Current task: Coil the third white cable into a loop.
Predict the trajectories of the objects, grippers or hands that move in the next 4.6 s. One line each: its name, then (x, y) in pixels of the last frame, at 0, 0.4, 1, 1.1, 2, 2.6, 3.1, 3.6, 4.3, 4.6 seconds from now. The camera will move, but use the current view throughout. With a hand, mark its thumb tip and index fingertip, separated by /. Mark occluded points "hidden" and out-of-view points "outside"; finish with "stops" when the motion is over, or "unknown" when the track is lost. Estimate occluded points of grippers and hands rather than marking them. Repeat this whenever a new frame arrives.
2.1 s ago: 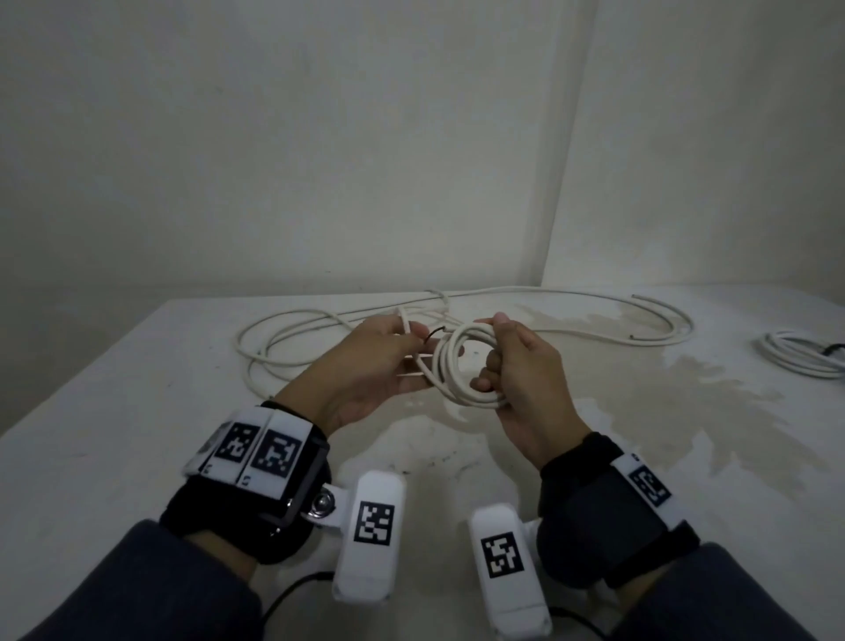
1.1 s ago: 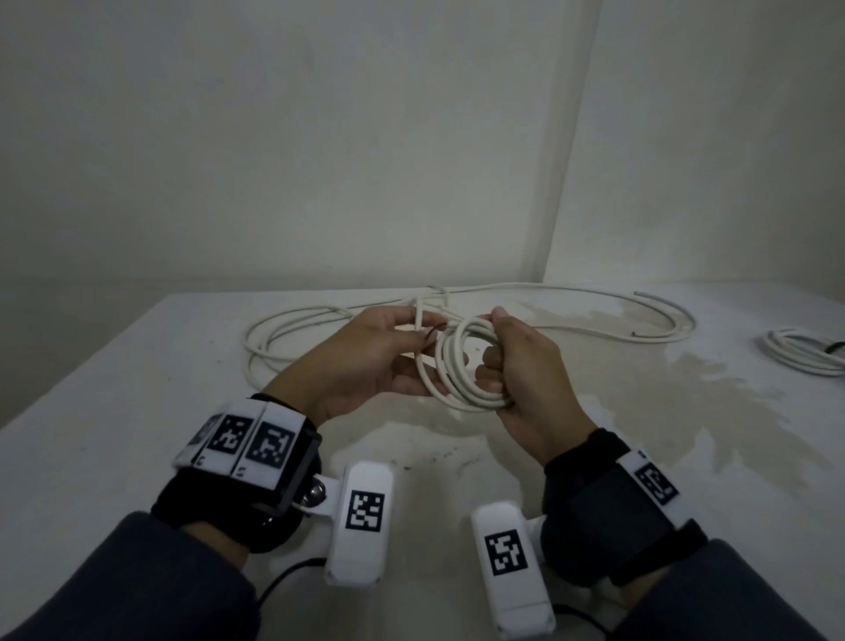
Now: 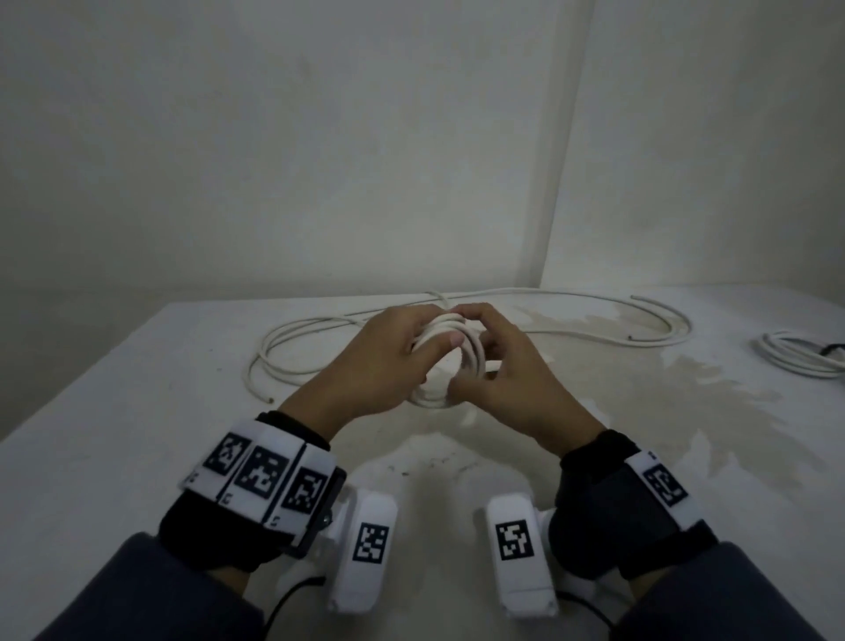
white cable (third, coiled): (446, 359) (457, 352) (449, 364) (456, 369) (478, 366) (467, 372) (440, 359) (423, 338) (439, 346) (445, 351)
left hand: (458, 331)/(466, 338) (460, 315)/(471, 311) (443, 309)/(453, 323) (451, 318)/(459, 340) (436, 334)/(439, 308) (467, 326)/(487, 320) (441, 316)/(460, 312) (404, 295)/(424, 292) (416, 302)/(433, 300) (427, 308)/(441, 310)
right hand: (439, 378)/(441, 329) (454, 341)/(490, 345) (464, 305)/(449, 315) (471, 311)/(461, 316) (504, 318)/(506, 328) (478, 318)/(470, 332) (488, 306)/(473, 338) (473, 316)/(466, 329) (471, 323)/(439, 319) (478, 319)/(451, 323)

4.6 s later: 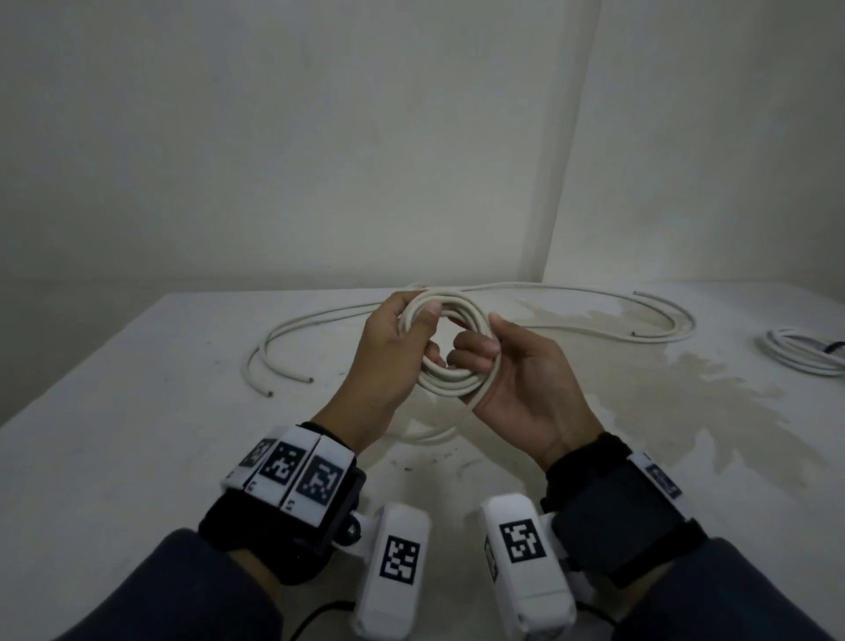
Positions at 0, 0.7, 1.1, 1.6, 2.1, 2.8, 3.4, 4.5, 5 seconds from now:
white cable (third, coiled): (449, 345) (467, 357) (508, 347) (500, 356) (467, 371) (476, 393) (445, 383) (430, 347) (449, 367)
left hand: (431, 301)/(445, 303) (466, 313)/(475, 316) (394, 393)/(379, 361) (420, 319)/(439, 301) (437, 301)/(460, 280) (478, 332)/(504, 344) (477, 354)/(478, 353) (434, 299)/(443, 298) (453, 307)/(459, 327)
right hand: (483, 312)/(456, 316) (491, 299)/(490, 345) (547, 305)/(546, 340) (536, 311)/(530, 338) (486, 309)/(489, 357) (479, 338)/(484, 345) (472, 313)/(463, 341) (467, 319)/(426, 336) (466, 321)/(452, 340)

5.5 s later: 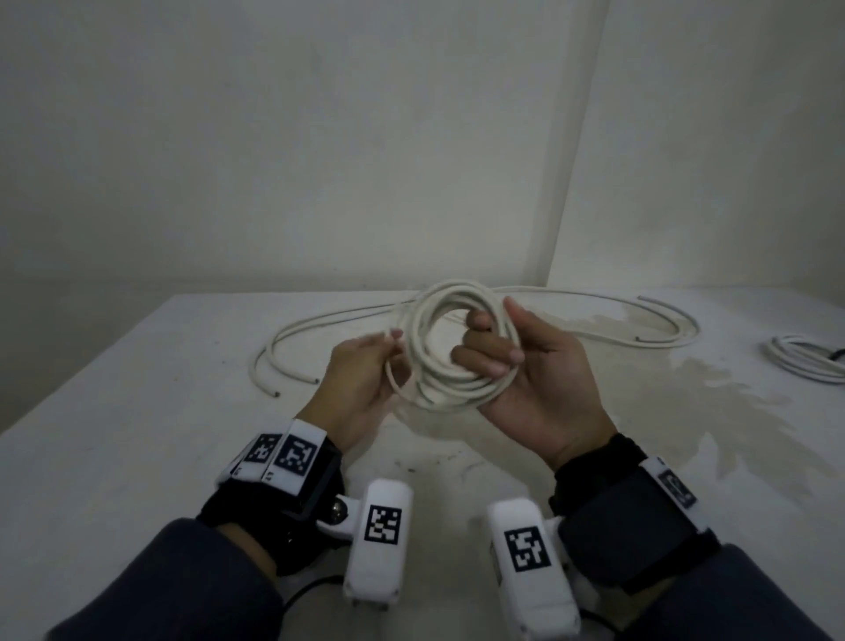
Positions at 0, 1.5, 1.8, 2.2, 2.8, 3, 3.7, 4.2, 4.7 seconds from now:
white cable (third, coiled): (457, 344) (465, 396) (444, 394) (450, 393) (419, 381) (416, 360) (440, 353) (450, 358) (490, 332)
left hand: (398, 344)/(412, 340) (451, 329)/(483, 341) (444, 333)/(472, 326) (469, 330)/(470, 336) (444, 321)/(443, 335) (425, 296)/(429, 309) (425, 285)/(432, 301) (426, 293)/(427, 309) (463, 361)/(462, 410)
right hand: (489, 298)/(471, 322) (481, 342)/(476, 359) (446, 337)/(457, 346) (447, 321)/(432, 347) (459, 335)/(451, 362) (464, 337)/(448, 348) (487, 316)/(441, 326) (485, 304)/(457, 338) (539, 284)/(526, 322)

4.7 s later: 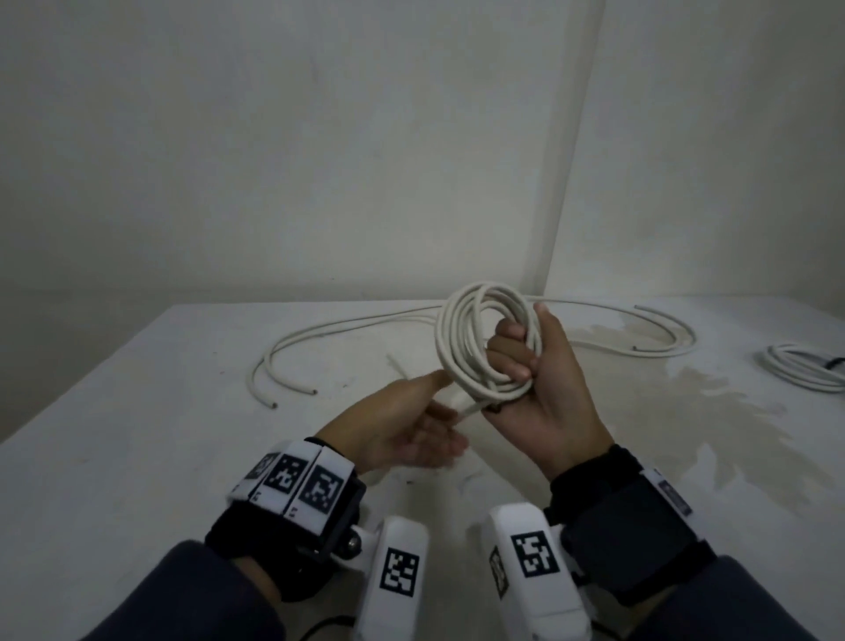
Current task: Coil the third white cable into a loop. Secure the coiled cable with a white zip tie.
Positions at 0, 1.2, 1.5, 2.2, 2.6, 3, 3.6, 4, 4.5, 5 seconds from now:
white cable (third, coiled): (487, 344) (451, 384) (458, 394) (449, 398) (437, 389) (436, 395) (446, 418) (589, 446) (634, 454) (617, 450)
left hand: (461, 373)/(459, 421) (438, 331)/(466, 310) (445, 348)/(477, 318) (447, 331)/(478, 334) (425, 338)/(444, 334) (423, 339)/(433, 332) (441, 356)/(431, 382) (581, 379)/(571, 395) (629, 385)/(611, 401) (610, 383)/(597, 398)
right hand: (535, 296)/(522, 334) (484, 326)/(479, 369) (477, 334)/(474, 373) (486, 334)/(471, 339) (503, 321)/(447, 331) (458, 356)/(433, 341) (467, 388)/(446, 366) (693, 400)/(692, 399) outside outside

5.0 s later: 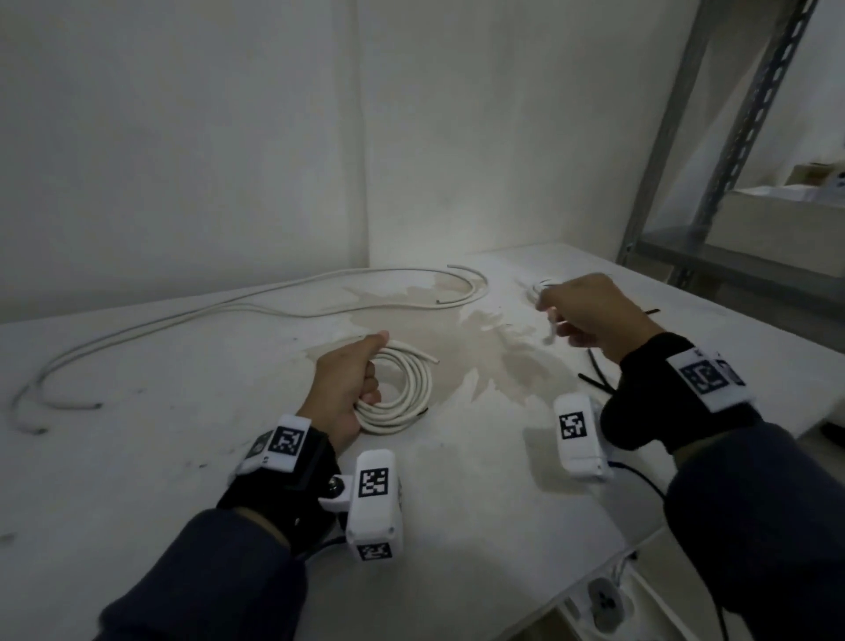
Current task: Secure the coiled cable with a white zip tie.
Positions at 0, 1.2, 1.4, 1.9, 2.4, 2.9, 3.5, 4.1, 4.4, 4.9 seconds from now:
white cable (third, coiled): (392, 390) (278, 399) (278, 398) (277, 397) (275, 398) (279, 398) stops
white zip tie: (551, 329) (289, 355) (276, 339) (284, 359) (285, 358) (288, 357) (295, 356) (295, 352) (300, 356) (295, 360)
left hand: (384, 336)/(370, 350) (265, 342)/(257, 362) (265, 346)/(264, 358) (267, 343)/(259, 369) (266, 345)/(257, 365) (267, 343)/(271, 357) (270, 342)/(288, 345) (275, 334)/(290, 336) stops
right hand: (541, 306)/(546, 308) (270, 382)/(282, 372) (270, 341)/(275, 351) (283, 354)/(265, 331) (282, 364)/(258, 334) (293, 362)/(270, 338) (298, 364)/(269, 339) (297, 347)/(274, 334) (284, 338)/(274, 331) (278, 336)/(275, 335)

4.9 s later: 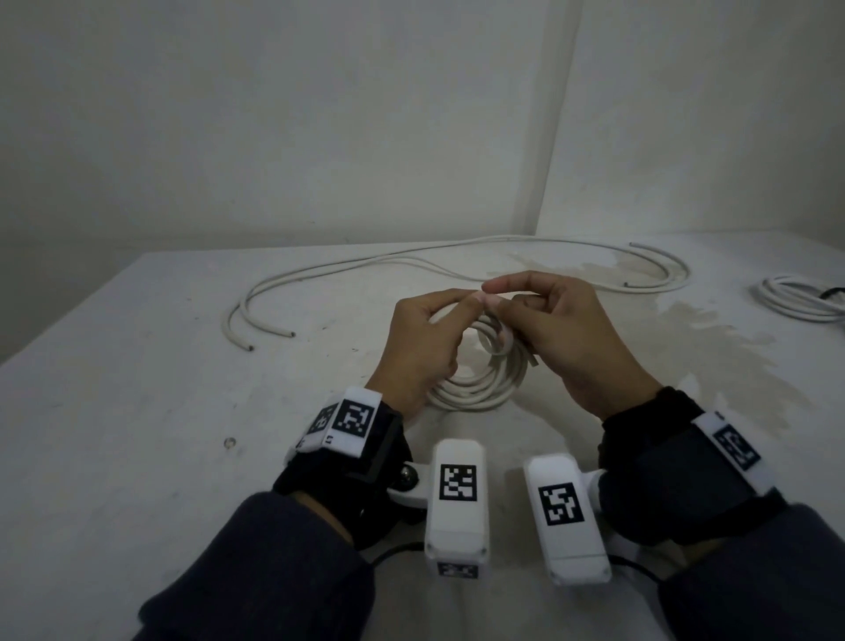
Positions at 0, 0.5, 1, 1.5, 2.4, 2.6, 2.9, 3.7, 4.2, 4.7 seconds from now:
white cable (third, coiled): (478, 362) (480, 362) (479, 365) (481, 371) (524, 395) (516, 392) (513, 395) (513, 394) (519, 397) (584, 372)
white zip tie: (496, 324) (496, 324) (482, 322) (487, 320) (540, 325) (522, 336) (522, 331) (524, 326) (528, 331) (577, 312)
left hand: (476, 294)/(488, 300) (474, 298)/(490, 312) (468, 296)/(485, 306) (477, 303)/(492, 310) (529, 324)/(502, 339) (516, 307)/(496, 343) (526, 310)/(533, 339) (528, 327)/(511, 343) (533, 331)/(511, 348) (568, 305)/(557, 321)
right hand: (486, 294)/(483, 293) (486, 291)/(482, 293) (473, 333)/(479, 292) (480, 329)/(499, 309) (558, 279)/(603, 286) (518, 307)/(517, 314) (516, 299)/(514, 312) (530, 290)/(528, 309) (527, 299)/(527, 316) (570, 278)/(562, 318)

